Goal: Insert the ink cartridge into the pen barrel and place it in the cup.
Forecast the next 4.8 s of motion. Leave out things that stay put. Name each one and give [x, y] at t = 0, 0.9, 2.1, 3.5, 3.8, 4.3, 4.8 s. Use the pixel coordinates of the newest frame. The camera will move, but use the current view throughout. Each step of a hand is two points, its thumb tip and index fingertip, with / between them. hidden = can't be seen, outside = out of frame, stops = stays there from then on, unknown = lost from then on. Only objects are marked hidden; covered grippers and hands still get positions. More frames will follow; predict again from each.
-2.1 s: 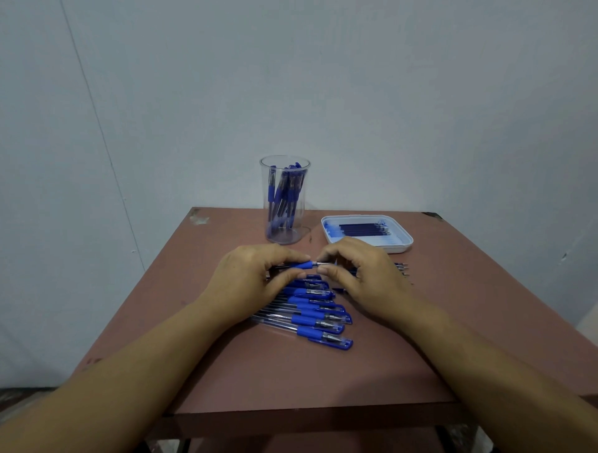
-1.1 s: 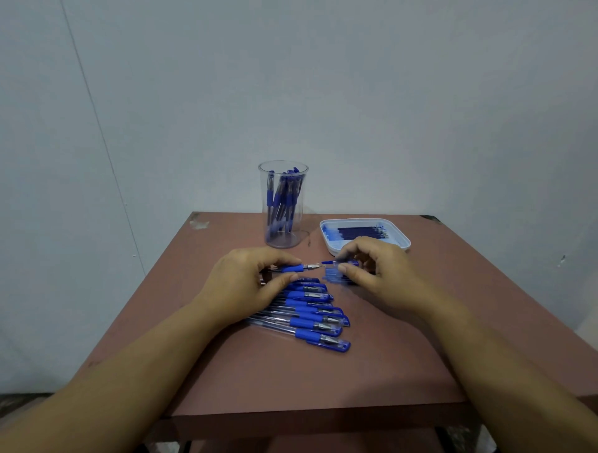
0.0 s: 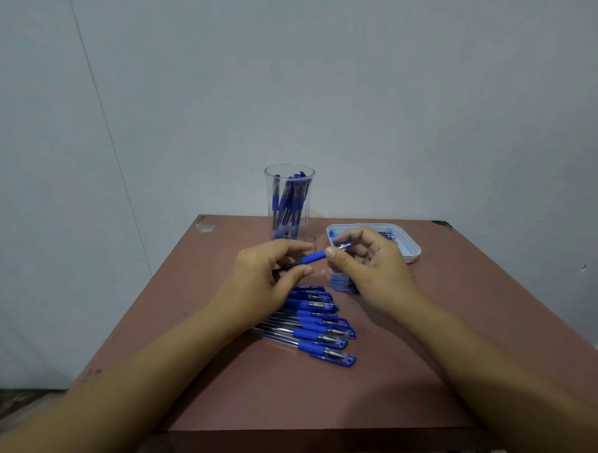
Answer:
blue-grip pen barrel: [299, 262] [295, 179] hidden hidden hidden hidden hidden
clear pen cap with blue clip: [340, 248] [309, 152] hidden hidden hidden hidden hidden
blue-grip pen barrel: [296, 289] [296, 289] [296, 289] [288, 282] [278, 277] [280, 281] [286, 288]
clear pen cap with blue clip: [316, 289] [316, 289] [316, 289] [324, 271] [338, 267] [354, 303] [353, 310]
silver cone pen tip: hidden hidden hidden hidden [309, 266] [314, 276] [319, 283]
left hand: [310, 269]/[314, 243] [286, 218]/[279, 169] [305, 308]/[301, 277] [300, 276]/[310, 271] [286, 276]/[304, 263] [295, 282]/[298, 269] [302, 289]/[303, 276]
right hand: [328, 253]/[332, 245] [308, 155]/[313, 149] [316, 294]/[315, 292] [324, 269]/[319, 266] [347, 261]/[341, 258] [354, 310]/[354, 300] [321, 278]/[318, 281]

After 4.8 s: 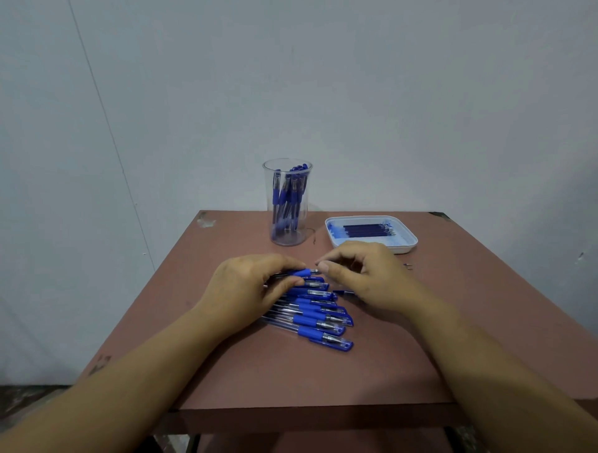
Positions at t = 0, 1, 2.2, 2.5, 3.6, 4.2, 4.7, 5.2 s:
blue-grip pen barrel: [285, 275] [287, 271] [281, 268] [279, 268] [284, 273] [280, 272] [272, 268] [273, 268]
silver cone pen tip: [317, 271] [319, 267] [345, 258] [344, 285] stops
blue ink cartridge: hidden hidden [315, 262] [314, 263] [319, 267] [342, 266] [361, 259] [370, 267]
left hand: [301, 277]/[302, 265] [299, 272]/[300, 260] [295, 268]/[298, 257] [294, 269]/[297, 257] [299, 273]/[302, 261] [297, 272]/[299, 261] [290, 268]/[292, 258] [292, 269]/[293, 259]
right hand: [319, 266]/[316, 269] [315, 275]/[314, 265] [345, 259]/[339, 258] [346, 282]/[333, 285] [321, 273]/[318, 265] [333, 272]/[331, 265] [360, 262]/[357, 257] [364, 270]/[360, 265]

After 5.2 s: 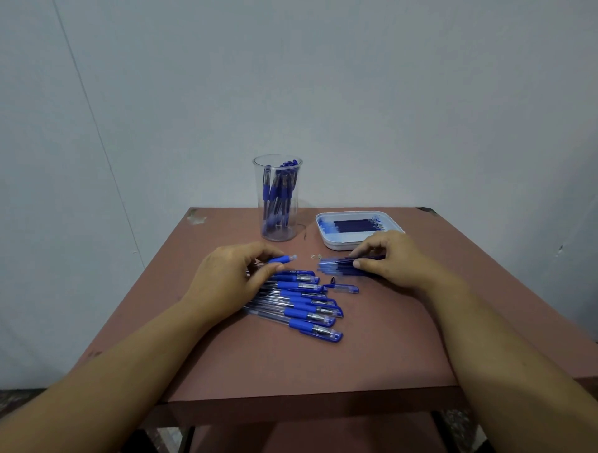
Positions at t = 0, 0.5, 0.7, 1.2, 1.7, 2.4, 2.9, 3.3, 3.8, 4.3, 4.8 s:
blue-grip pen barrel: [263, 262] [262, 259] [262, 259] [260, 256] [259, 255] [274, 245] [268, 245] [264, 245] [267, 251] stops
blue ink cartridge: hidden hidden hidden hidden [351, 223] [341, 240] [333, 247] [334, 243] [332, 249] [317, 253] [301, 247]
left hand: [282, 263]/[284, 253] [278, 260]/[281, 251] [280, 260]/[282, 251] [277, 257]/[279, 249] [277, 256]/[278, 248] [292, 248]/[291, 241] [287, 249]/[287, 244] [282, 249]/[283, 240] [286, 256]/[288, 246] [293, 258]/[294, 248] [290, 253]/[292, 245]
right hand: [353, 264]/[350, 259] [353, 249]/[351, 246] [354, 228]/[350, 227] [355, 233]/[348, 225] [351, 224]/[350, 225] [336, 243]/[336, 240] [328, 249]/[326, 247] [329, 244]/[326, 244] [328, 249]/[325, 248] [308, 258]/[303, 243] [310, 254]/[305, 242]

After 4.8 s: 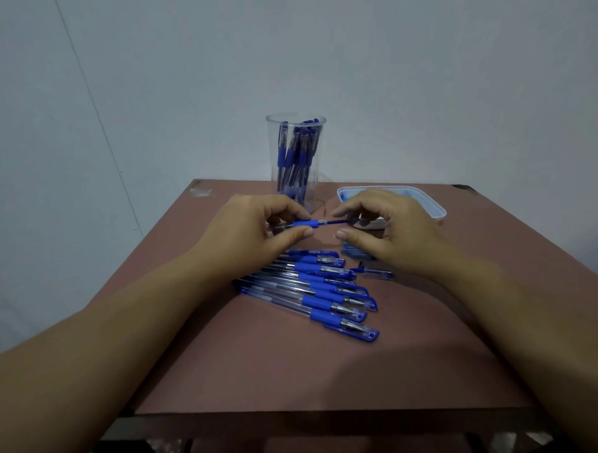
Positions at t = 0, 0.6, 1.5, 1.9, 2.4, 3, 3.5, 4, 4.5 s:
silver cone pen tip: [361, 265] [361, 265] [354, 261] [354, 218] [343, 210] [327, 223] [331, 221] stops
blue ink cartridge: [325, 222] [297, 222] [287, 218] [288, 218] [290, 215] hidden hidden hidden hidden
left hand: [312, 229]/[313, 219] [310, 226]/[306, 214] [299, 223]/[300, 211] [301, 224]/[301, 211] [305, 218]/[304, 205] [313, 225]/[313, 214] [312, 225]/[312, 213] [319, 224]/[319, 211] [319, 225]/[317, 210]
right hand: [336, 231]/[331, 215] [340, 223]/[338, 219] [355, 260]/[347, 256] [354, 217]/[352, 215] [343, 208]/[340, 201] [328, 222]/[324, 217] [328, 223]/[328, 204] [328, 221]/[327, 212] [328, 221]/[328, 207]

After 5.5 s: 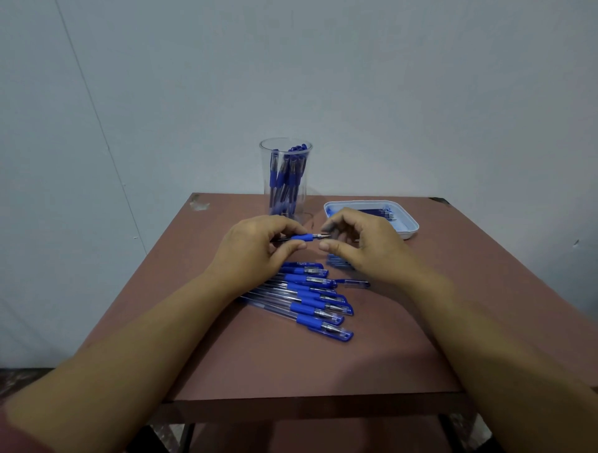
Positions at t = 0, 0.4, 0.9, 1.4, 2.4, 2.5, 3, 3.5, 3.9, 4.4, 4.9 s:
blue-grip pen barrel: [286, 238] [277, 238] [289, 244] [291, 227] [293, 177] [293, 179] hidden hidden hidden hidden hidden
clear pen cap with blue clip: [351, 283] [353, 266] [329, 243] [332, 215] [300, 151] [299, 151] hidden hidden hidden hidden hidden
blue-grip pen barrel: [288, 264] [288, 264] [288, 264] [288, 264] [288, 264] [288, 264] [288, 264] [281, 250] [281, 241] [282, 244] [290, 249]
clear pen cap with blue clip: [313, 265] [313, 265] [313, 265] [313, 265] [313, 265] [313, 265] [313, 265] [314, 250] [317, 236] [318, 239] [324, 243]
left hand: [302, 242]/[304, 230] [295, 242]/[296, 230] [305, 248]/[305, 237] [305, 236]/[304, 215] [275, 192]/[270, 148] [275, 191]/[270, 146] [300, 267]/[294, 240] [300, 260]/[297, 242] [294, 244]/[301, 235] [302, 244]/[305, 233] [300, 247]/[318, 236]
right hand: [317, 245]/[320, 233] [348, 271]/[344, 267] [320, 246]/[316, 240] [317, 219]/[317, 213] [293, 149]/[290, 148] [294, 153]/[292, 142] [320, 256]/[315, 250] [318, 241]/[321, 251] [318, 238]/[315, 232] [319, 241]/[317, 238] [328, 241]/[324, 242]

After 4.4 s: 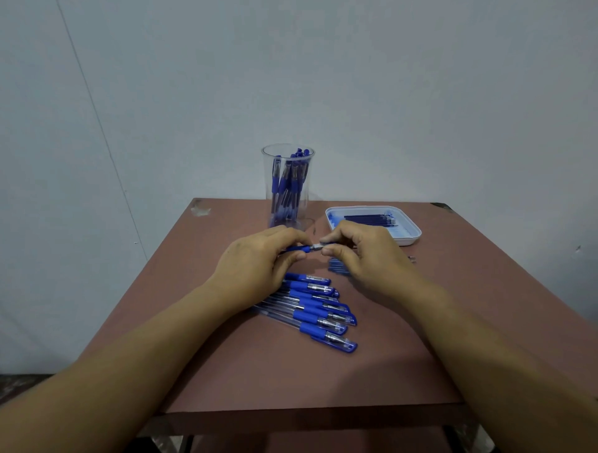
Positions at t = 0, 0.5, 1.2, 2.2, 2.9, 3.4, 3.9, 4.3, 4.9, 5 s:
blue-grip pen barrel: [285, 251] [293, 256] [273, 255] [283, 256] [283, 257] [283, 257] [283, 257] [280, 255] [268, 254] [264, 253]
clear pen cap with blue clip: [320, 246] [327, 250] [344, 278] stops
silver cone pen tip: hidden hidden [307, 252] [316, 254] [318, 255] [315, 253] [315, 254] [316, 253] [323, 249] [327, 248]
left hand: [304, 251]/[308, 240] [303, 254]/[321, 243] [284, 261]/[296, 249] [296, 259]/[303, 245] [295, 261]/[303, 247] [295, 260]/[302, 246] [294, 260]/[302, 247] [293, 258]/[301, 245] [279, 256]/[287, 246] [277, 254]/[285, 245]
right hand: [321, 248]/[320, 245] [331, 248]/[327, 248] [346, 284]/[346, 275] [316, 252]/[315, 244] [312, 258]/[310, 247] [314, 252]/[308, 252] [314, 257]/[311, 252] [315, 254]/[310, 249] [322, 252]/[317, 247] [323, 252]/[323, 247]

